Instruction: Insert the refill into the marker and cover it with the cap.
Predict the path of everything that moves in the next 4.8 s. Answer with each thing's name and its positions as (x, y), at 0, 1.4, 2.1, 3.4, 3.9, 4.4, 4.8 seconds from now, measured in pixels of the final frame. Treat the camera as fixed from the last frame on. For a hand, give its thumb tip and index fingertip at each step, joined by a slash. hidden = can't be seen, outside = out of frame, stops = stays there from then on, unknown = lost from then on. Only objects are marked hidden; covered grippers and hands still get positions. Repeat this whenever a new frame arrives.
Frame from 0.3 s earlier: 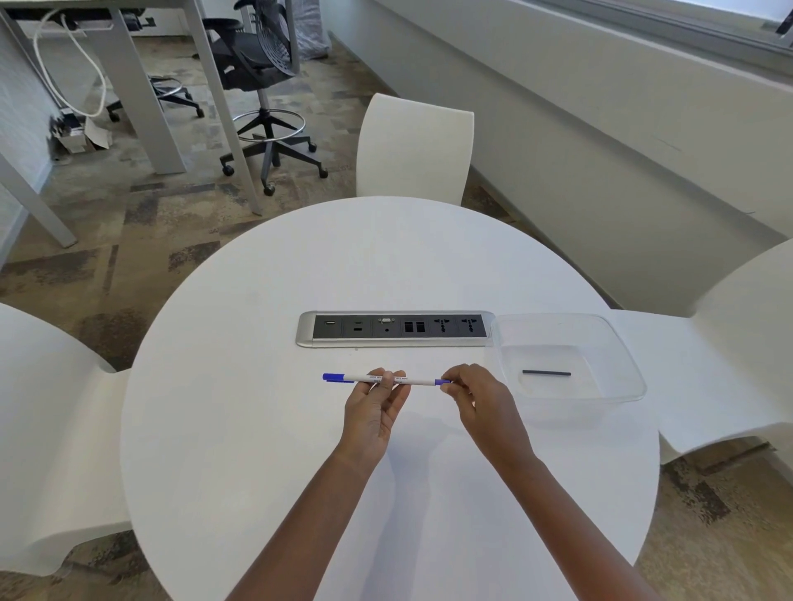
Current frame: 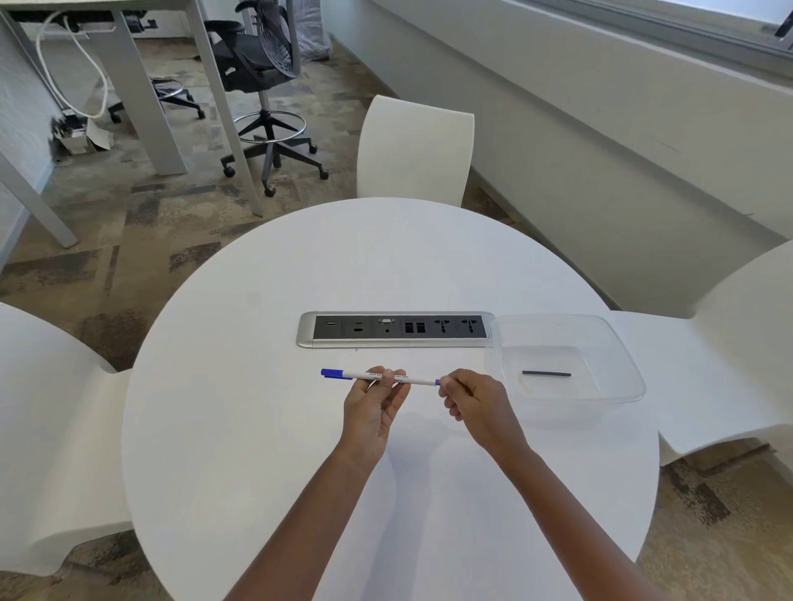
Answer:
white marker with blue cap: (384, 378) (389, 366) (388, 364) (380, 362) (379, 359) (387, 356) (381, 365)
left hand: (391, 372)/(389, 370) (400, 363)/(397, 360) (397, 359)/(396, 357) (420, 370)/(424, 369) (418, 365)/(424, 364) (429, 369)/(433, 371) (424, 372)/(428, 369)
right hand: (449, 381)/(438, 400) (450, 384)/(448, 406) (451, 382)/(450, 385) (441, 380)/(441, 401) (441, 383)/(441, 382) (443, 380)/(451, 403) (444, 389)/(442, 390)

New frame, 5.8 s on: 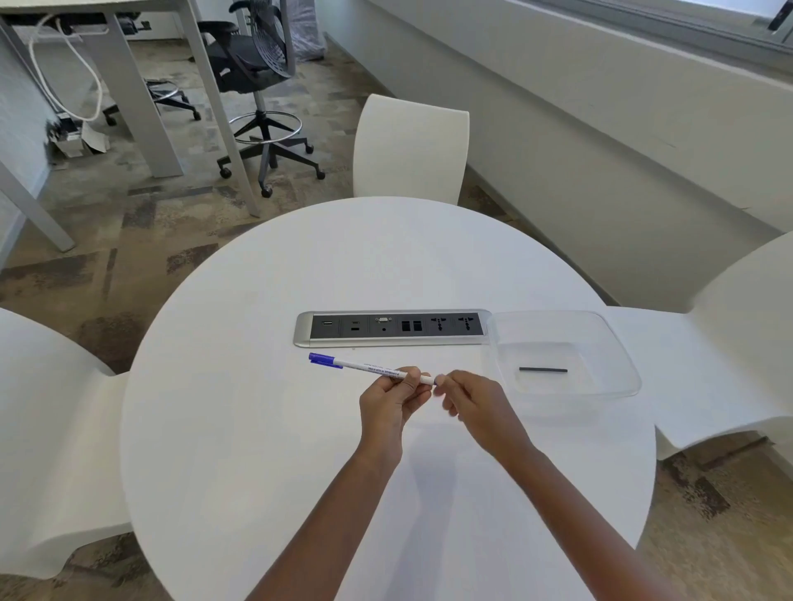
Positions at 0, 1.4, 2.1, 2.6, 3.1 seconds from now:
white marker with blue cap: (377, 371) (374, 369) (391, 377) (414, 392) (424, 397)
left hand: (417, 371)/(423, 373) (413, 365)/(419, 373) (428, 390)/(434, 397) (437, 417)/(442, 424) (385, 405)/(370, 373)
right hand: (437, 377)/(434, 400) (434, 381)/(436, 382) (434, 403)/(439, 428) (413, 382)/(410, 391) (422, 388)/(428, 392)

